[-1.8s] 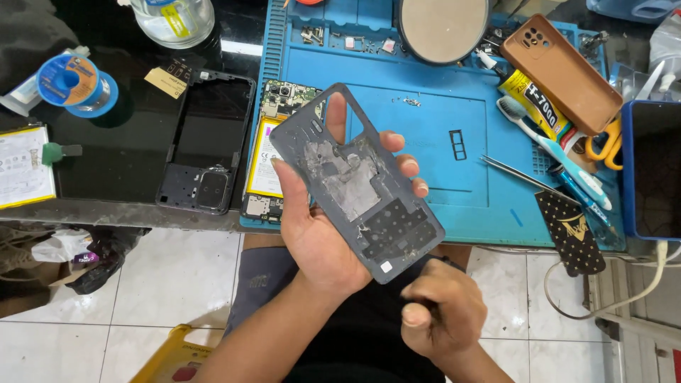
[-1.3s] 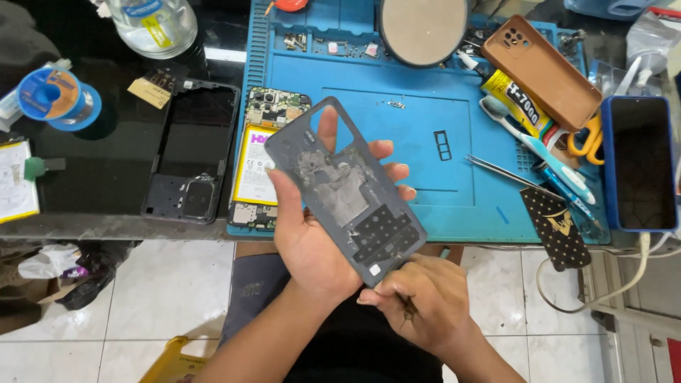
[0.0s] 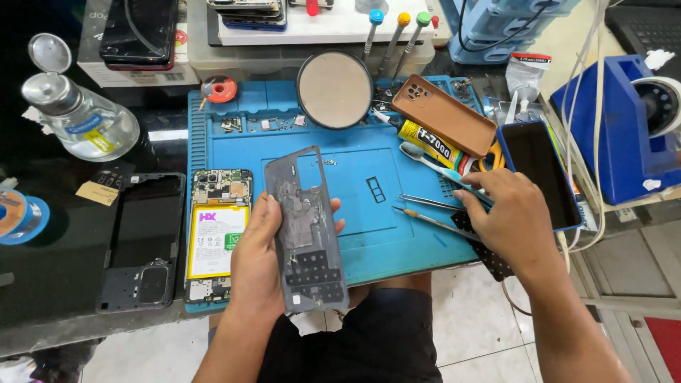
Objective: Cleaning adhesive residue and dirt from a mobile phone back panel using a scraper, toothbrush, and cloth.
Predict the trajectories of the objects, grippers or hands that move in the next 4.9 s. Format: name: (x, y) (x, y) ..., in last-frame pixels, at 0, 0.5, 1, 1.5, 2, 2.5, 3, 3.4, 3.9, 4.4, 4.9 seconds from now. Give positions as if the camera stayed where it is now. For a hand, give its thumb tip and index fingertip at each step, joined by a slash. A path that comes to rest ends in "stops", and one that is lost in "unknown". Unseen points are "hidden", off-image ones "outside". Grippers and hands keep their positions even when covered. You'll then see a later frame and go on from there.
gray phone back panel: (305, 231) (307, 251) (322, 251) (335, 275) (345, 327) (322, 291) (270, 220) (251, 217) (312, 231) (327, 235) (330, 235)
teal and white toothbrush: (445, 171) (445, 171) (440, 172) (355, 254) (424, 206) (420, 317) (366, 357) (390, 325) (461, 195) (456, 219) (456, 219)
left hand: (273, 200)/(296, 191) (263, 202)/(310, 187) (247, 205)/(319, 179) (263, 209)/(342, 187) (293, 251)/(365, 227) (295, 240)/(340, 246) (196, 184)/(259, 148) (165, 188)/(206, 141) (309, 196)/(317, 195) (323, 207)/(295, 168) (323, 206)/(306, 171)
right hand: (458, 194)/(465, 178) (446, 198)/(451, 183) (453, 181)/(461, 176) (407, 241)/(375, 255) (464, 222)/(455, 201) (383, 320)/(418, 329) (426, 342)/(380, 324) (426, 329)/(394, 304) (461, 204)/(457, 185) (478, 157)/(462, 135) (480, 148)/(477, 142)

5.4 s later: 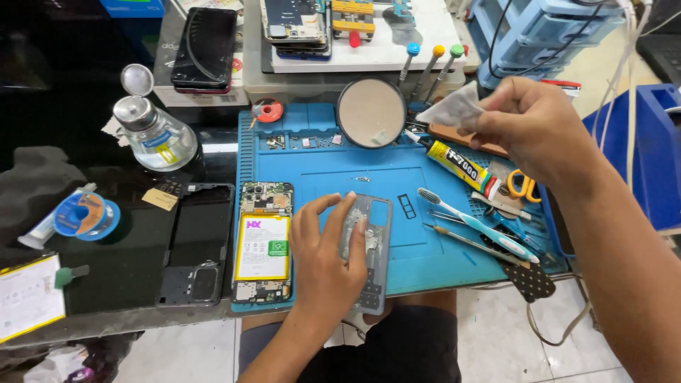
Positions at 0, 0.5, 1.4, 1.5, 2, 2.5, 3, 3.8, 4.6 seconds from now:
gray phone back panel: (365, 253) (357, 253) (353, 266) (353, 268) (350, 269) (341, 254) (358, 247) (357, 248) (353, 247)
small white cleaning cloth: (453, 109) (173, 65) (117, 105) (118, 106) (113, 103) (307, 165) (373, 255) (378, 252) (340, 198)
left hand: (360, 225)/(353, 197) (351, 237)/(346, 218) (342, 240)/(341, 227) (341, 240)/(340, 228) (335, 239)/(332, 228) (346, 269)/(345, 245) (377, 312)/(364, 284) (367, 306)/(365, 284) (351, 303)/(363, 282)
right hand: (472, 121)/(486, 115) (160, 81)/(173, 72) (151, 119)/(123, 111) (158, 122)/(120, 109) (152, 121)/(116, 107) (318, 165)/(296, 157) (409, 290)/(375, 269) (393, 271)/(377, 253) (341, 251)/(338, 203)

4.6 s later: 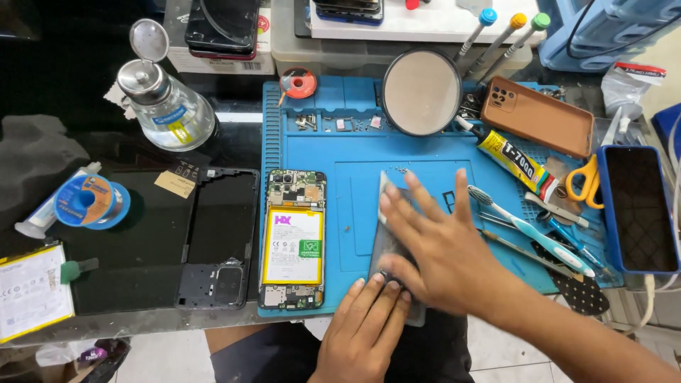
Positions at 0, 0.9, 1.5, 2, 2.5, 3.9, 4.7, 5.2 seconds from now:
small white cleaning cloth: (384, 198) (384, 217) (384, 223) (387, 231) (393, 191) (421, 203) stops
left hand: (396, 320)/(408, 296) (395, 323)/(408, 297) (398, 319)/(407, 298) (396, 325)/(407, 301) (394, 320)/(410, 298) (378, 327)/(386, 299) stops
right hand: (383, 259)/(380, 202) (379, 263)/(377, 202) (386, 272)/(382, 213) (376, 287)/(373, 227) (385, 230)/(383, 183) (420, 266)/(407, 198) (412, 261)/(405, 196) (410, 252)/(408, 199)

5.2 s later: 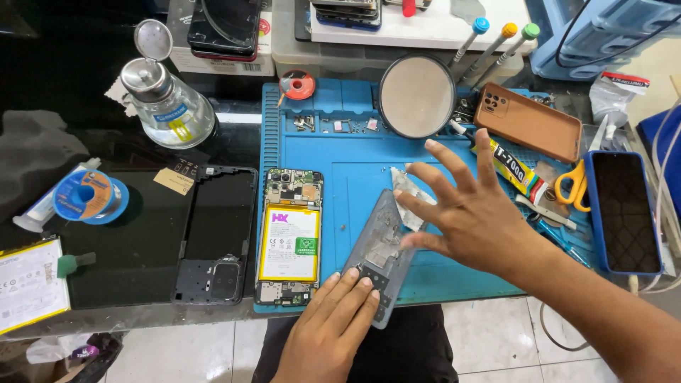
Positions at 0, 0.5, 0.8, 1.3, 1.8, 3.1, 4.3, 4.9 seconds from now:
small white cleaning cloth: (411, 199) (395, 206) (391, 205) (397, 208) (421, 223) (415, 221) (410, 222) (470, 242)
left hand: (368, 318)/(378, 294) (369, 315)/(378, 293) (370, 313)/(378, 293) (370, 316)/(377, 295) (370, 310)/(377, 292) (372, 313)/(379, 292) (364, 315)/(378, 294) (387, 334)/(384, 304)
right hand: (402, 250)/(401, 198) (396, 189)/(396, 193) (392, 188)/(397, 199) (402, 191)/(405, 199) (426, 204)/(427, 214) (426, 204)/(431, 214) (419, 204)/(425, 214) (504, 240)/(492, 237)

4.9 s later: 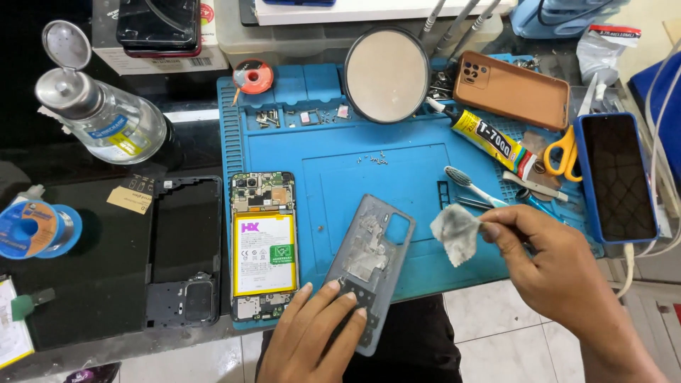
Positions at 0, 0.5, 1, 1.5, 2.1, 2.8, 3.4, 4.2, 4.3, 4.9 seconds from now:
gray phone back panel: (367, 273) (356, 292) (360, 318) (336, 309) (341, 284) (342, 278) (355, 296) (360, 293) stops
metal tweezers: (477, 203) (477, 203) (477, 203) (477, 203) (477, 202) (553, 247) (491, 255) (487, 251) (487, 252) (472, 248)
left hand: (372, 346)/(366, 313) (326, 351)/(342, 342) (373, 380)/(362, 381) (366, 280)/(296, 241) (356, 263)/(308, 224) (355, 258)/(307, 214) (385, 262)/(325, 217) (381, 256)/(341, 215) (380, 256)/(339, 215) (376, 260)/(340, 216)
right hand: (490, 229)/(478, 225) (510, 239)/(497, 216) (405, 326)/(399, 296) (396, 320)/(398, 296) (489, 208)/(493, 201) (503, 257)/(484, 246) (438, 269)/(439, 268) (436, 265)/(437, 266) (435, 265)/(435, 270) (433, 275)/(435, 275)

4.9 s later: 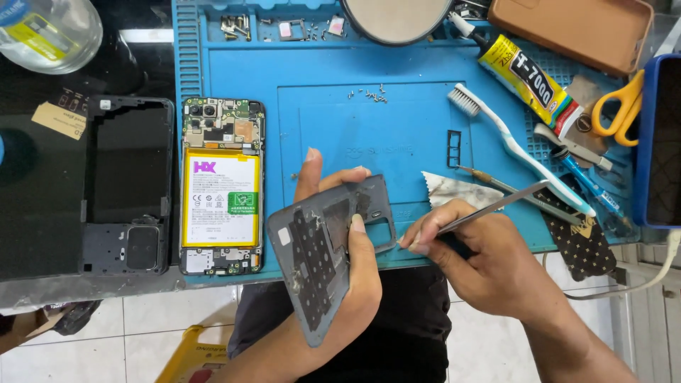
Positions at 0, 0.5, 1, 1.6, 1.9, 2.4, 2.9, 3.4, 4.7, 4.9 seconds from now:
gray phone back panel: (329, 255) (329, 254) (331, 253) (331, 254) (332, 253) (332, 253) (331, 253) (319, 246) (301, 222) (302, 221)
metal tweezers: (477, 214) (488, 207) (486, 206) (488, 202) (487, 203) (485, 203) (476, 202) (506, 205) (446, 236) (447, 234)
craft knife scraper with brass collar: (518, 194) (518, 194) (518, 194) (518, 194) (518, 194) (518, 194) (518, 194) (518, 194) (445, 239) (442, 233)
left hand: (352, 219)/(308, 158) (351, 218)/(316, 159) (352, 215)/(316, 159) (353, 220)/(318, 159) (352, 220)/(318, 159) (352, 217)/(316, 158) (351, 216)/(315, 157) (357, 209)/(319, 156) (342, 200)/(297, 140) (344, 203)/(297, 138)
right hand: (423, 242)/(425, 242) (426, 227)/(422, 241) (421, 230)/(425, 228) (426, 221)/(423, 228) (424, 222)/(424, 223) (427, 222)/(426, 223) (420, 227)/(425, 227) (434, 226)/(440, 219) (446, 245)/(438, 227) (456, 238)/(441, 220)

